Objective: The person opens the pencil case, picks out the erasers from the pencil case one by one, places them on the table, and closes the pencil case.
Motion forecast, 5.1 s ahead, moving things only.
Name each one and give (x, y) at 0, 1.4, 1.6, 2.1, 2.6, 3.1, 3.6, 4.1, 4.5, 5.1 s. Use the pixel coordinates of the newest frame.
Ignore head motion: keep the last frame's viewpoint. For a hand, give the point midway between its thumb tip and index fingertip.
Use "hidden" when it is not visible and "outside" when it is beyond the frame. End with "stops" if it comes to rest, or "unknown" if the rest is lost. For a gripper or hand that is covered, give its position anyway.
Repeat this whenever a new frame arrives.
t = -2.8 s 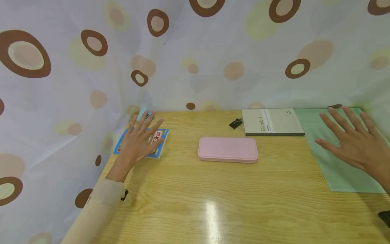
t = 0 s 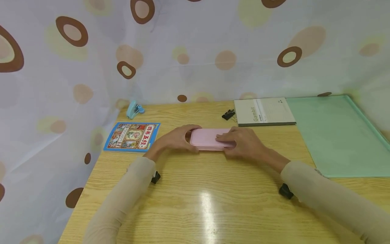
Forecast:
dark pink eraser: hidden (241, 148) (241, 148) (241, 148) (241, 148) (241, 148) (241, 148) (250, 136) (263, 129) (261, 131)
right hand: (224, 143) (239, 124) (241, 114) (248, 112) (250, 128) (248, 147) (245, 148) (252, 137) (265, 130) (263, 131)

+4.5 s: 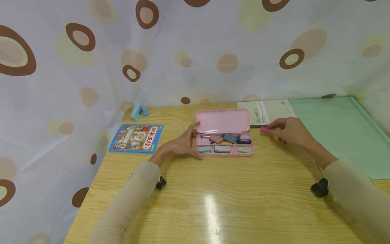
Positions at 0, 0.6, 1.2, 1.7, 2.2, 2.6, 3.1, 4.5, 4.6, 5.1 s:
dark blue eraser: (230, 138) (230, 138) (230, 138) (230, 138) (234, 135) (264, 127) (280, 133) stops
right hand: (267, 131) (265, 132) (250, 132) (235, 137) (239, 135) (268, 128) (282, 132) (245, 148) (245, 148) (249, 142)

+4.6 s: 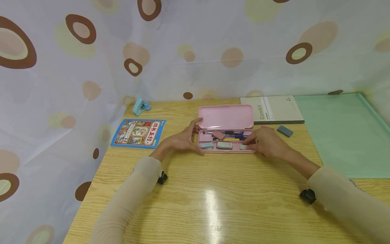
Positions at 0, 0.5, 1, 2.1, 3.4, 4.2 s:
small pale greenish-white eraser: (245, 146) (249, 141) (269, 136) hidden hidden (268, 137)
white eraser: (224, 145) (224, 145) (224, 145) (224, 145) (273, 134) (286, 139)
right hand: (248, 145) (252, 139) (270, 134) (240, 140) (278, 134) (290, 138)

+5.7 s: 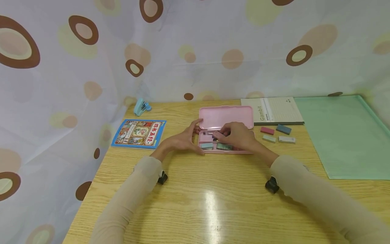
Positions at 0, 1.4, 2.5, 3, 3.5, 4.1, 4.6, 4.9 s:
light pink eraser: (218, 135) (269, 147) stops
green patterned eraser: (224, 146) (224, 146) (224, 146) (223, 146) (222, 147) (250, 137) (288, 143) (291, 149)
right hand: (221, 136) (269, 145) (232, 147) (230, 146) (230, 145) (258, 137) (293, 140) (297, 145)

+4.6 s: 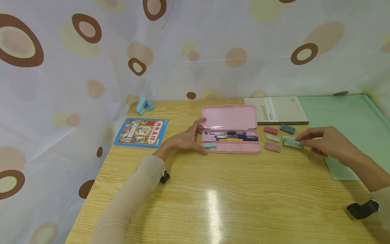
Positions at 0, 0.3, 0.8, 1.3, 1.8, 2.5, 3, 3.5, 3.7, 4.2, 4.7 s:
light blue eraser: (210, 145) (210, 145) (210, 145) (210, 145) (210, 145) (210, 145) (239, 139) (274, 151) (275, 155) stops
right hand: (298, 140) (302, 145) (292, 135) (245, 140) (219, 142) (218, 144) (243, 140) (277, 150) (278, 154) (268, 145) (232, 143)

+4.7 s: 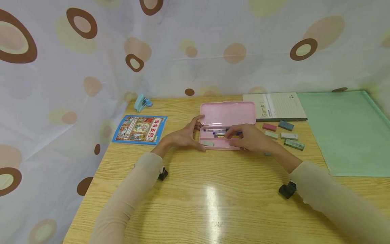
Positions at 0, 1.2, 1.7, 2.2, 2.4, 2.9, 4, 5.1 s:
pale green eraser: (208, 144) (207, 144) (209, 143) (236, 135) (253, 134) (285, 147) (289, 152) (289, 152)
right hand: (231, 140) (212, 142) (215, 140) (242, 134) (259, 133) (289, 143) (288, 129) (259, 101)

